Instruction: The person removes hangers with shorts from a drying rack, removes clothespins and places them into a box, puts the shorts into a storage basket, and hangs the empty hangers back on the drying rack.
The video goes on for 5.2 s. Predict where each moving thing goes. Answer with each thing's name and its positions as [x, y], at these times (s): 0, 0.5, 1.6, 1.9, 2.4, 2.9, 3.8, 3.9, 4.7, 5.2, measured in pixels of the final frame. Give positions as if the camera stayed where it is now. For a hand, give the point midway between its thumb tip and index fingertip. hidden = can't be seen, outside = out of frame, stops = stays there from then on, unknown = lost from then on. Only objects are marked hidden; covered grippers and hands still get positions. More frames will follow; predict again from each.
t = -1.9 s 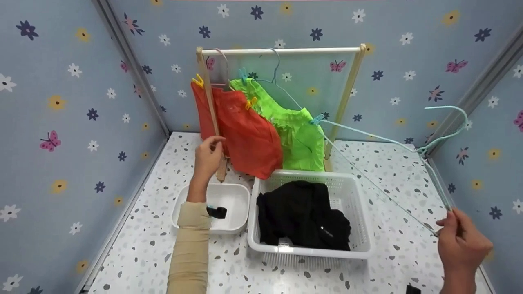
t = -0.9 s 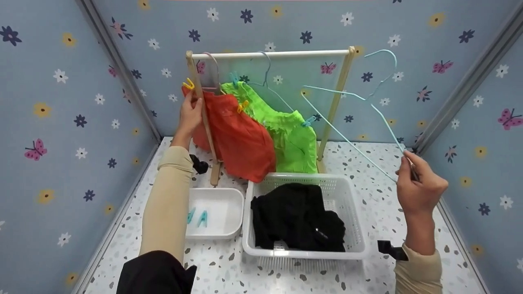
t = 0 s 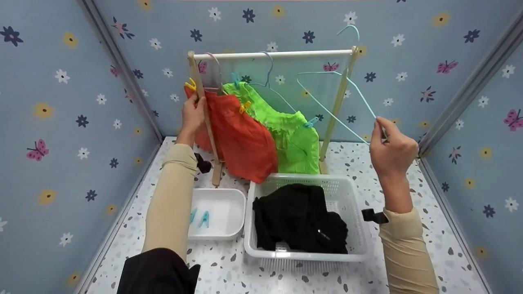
mint green wire hanger: [339, 88] [325, 95] [321, 96] stops
blue wire hanger: [269, 87] [269, 87] [269, 87] [269, 87] [266, 90] [269, 91] [290, 70] [295, 69] [314, 88] [344, 96]
neon green shorts: [288, 136] [288, 136] [288, 136] [288, 136] [286, 137] [291, 137] [303, 131] [309, 132] [332, 160] [347, 171]
teal clothespin: [236, 81] [236, 81] [236, 81] [236, 81] [236, 81] [240, 87] [255, 70] [260, 70] [264, 91] [271, 99]
teal clothespin: [311, 123] [311, 123] [311, 123] [311, 123] [308, 127] [318, 122] [351, 111] [358, 111] [404, 133] [456, 142]
right hand: [370, 116] [351, 114] [315, 132] [299, 130] [290, 123] [302, 121] [331, 108] [336, 108] [375, 131] [411, 140]

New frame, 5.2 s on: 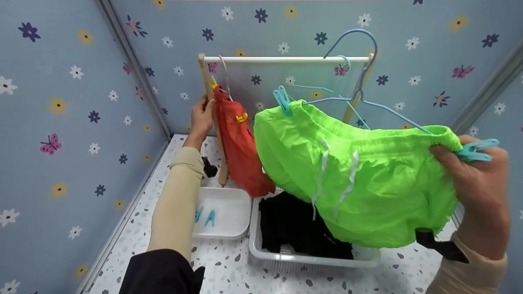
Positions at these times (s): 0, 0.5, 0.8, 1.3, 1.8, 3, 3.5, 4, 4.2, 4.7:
blue wire hanger: [358, 100] [349, 127] [337, 143] [337, 156] [333, 165] [322, 180] [319, 184] stops
neon green shorts: [360, 176] [344, 195] [329, 200] [324, 207] [323, 212] [322, 220] stops
teal clothespin: [283, 100] [271, 131] [266, 147] [270, 159] [274, 167] [269, 184] [267, 190] [262, 193] [260, 194] [251, 194]
teal clothespin: [476, 150] [453, 159] [427, 169] [415, 181] [409, 190] [398, 200] [394, 202] stops
left hand: [207, 93] [207, 93] [207, 93] [207, 93] [200, 98] [261, 181] [259, 183] [253, 187] [248, 188] [237, 189]
right hand: [426, 147] [410, 157] [389, 166] [379, 178] [376, 187] [376, 202] [377, 205] [373, 205] stops

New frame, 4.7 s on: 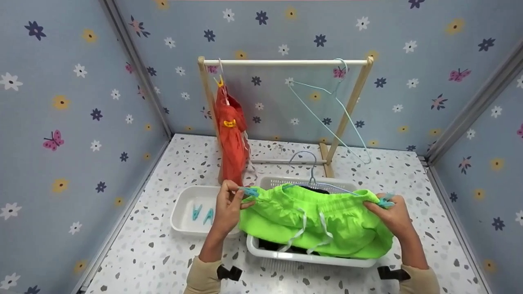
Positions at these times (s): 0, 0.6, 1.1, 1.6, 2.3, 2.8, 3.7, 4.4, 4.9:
blue wire hanger: [313, 183] [313, 182] [313, 180] [313, 181] [317, 177] [316, 175] [277, 199] [243, 201] [238, 200]
neon green shorts: [317, 220] [316, 220] [315, 220] [316, 221] [324, 222] [335, 221] [324, 224] [313, 227] [310, 225]
teal clothespin: [249, 192] [221, 201] [203, 209] hidden hidden hidden [195, 215] stops
teal clothespin: [386, 202] [385, 201] [383, 201] [385, 202] [398, 194] [392, 181] [330, 183] [305, 186] [300, 183]
left hand: [236, 187] [216, 196] [200, 201] [200, 201] [205, 198] [219, 198] [261, 196] [291, 186] [288, 181]
right hand: [367, 204] [368, 204] [367, 203] [368, 205] [380, 194] [389, 188] [342, 186] [315, 194] [309, 188]

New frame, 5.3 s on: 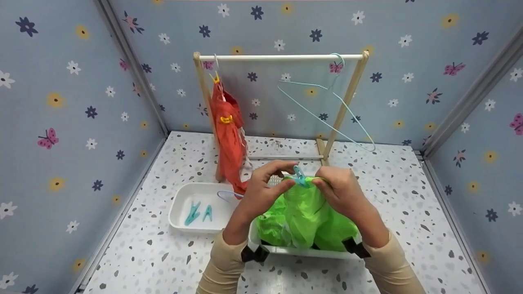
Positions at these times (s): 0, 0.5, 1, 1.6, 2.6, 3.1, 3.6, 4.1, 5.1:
blue wire hanger: [237, 194] [236, 193] [273, 189] [269, 191] [270, 187] [271, 186] [277, 185] [289, 182] [307, 178]
neon green shorts: [309, 217] [307, 215] [311, 215] [315, 215] [317, 215] [317, 215] [318, 215] [325, 217] [328, 217]
teal clothespin: [299, 176] [292, 177] [280, 175] [232, 183] [200, 205] [204, 199] stops
left hand: [290, 171] [284, 170] [268, 168] [220, 175] [202, 190] [210, 190] [223, 191] [249, 197] [269, 194]
right hand: [311, 181] [308, 179] [319, 178] [330, 175] [340, 177] [343, 176] [347, 174] [355, 177] [360, 185]

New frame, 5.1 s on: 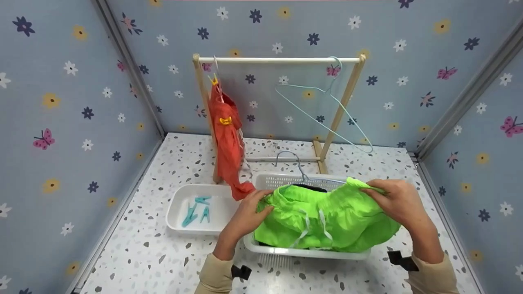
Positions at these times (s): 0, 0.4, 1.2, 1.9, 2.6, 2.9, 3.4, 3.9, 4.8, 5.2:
blue wire hanger: [306, 179] [312, 172] [313, 170] [301, 177] [284, 176] [274, 172] [275, 171] [288, 175] [316, 184] [334, 181]
neon green shorts: [326, 218] [326, 214] [313, 214] [310, 214] [306, 213] [306, 211] [299, 213] [301, 216] [308, 217] [308, 216]
left hand: [268, 195] [267, 184] [263, 179] [281, 182] [268, 178] [259, 176] [259, 174] [271, 178] [295, 183] [296, 181]
right hand: [357, 186] [367, 183] [341, 180] [325, 182] [350, 184] [358, 187] [353, 200] [366, 192] [365, 198] [384, 199]

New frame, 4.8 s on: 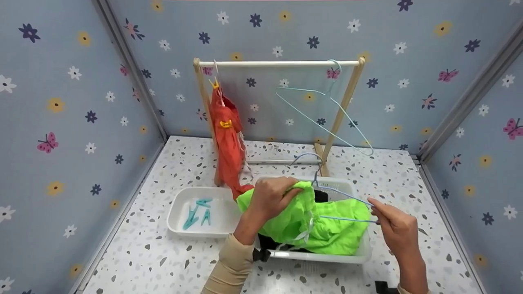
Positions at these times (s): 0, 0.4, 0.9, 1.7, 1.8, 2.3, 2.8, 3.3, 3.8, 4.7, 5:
blue wire hanger: [315, 187] [334, 183] [346, 184] [354, 185] [354, 185] [370, 179] [359, 178] [351, 168] [340, 159] [322, 119] [321, 98]
left hand: [294, 185] [295, 183] [291, 184] [282, 187] [280, 189] [268, 201] [265, 198] [236, 192] [204, 157] [198, 94] [201, 88]
right hand: [365, 200] [384, 202] [399, 207] [409, 211] [410, 211] [421, 212] [411, 208] [403, 201] [393, 190] [370, 153] [362, 134]

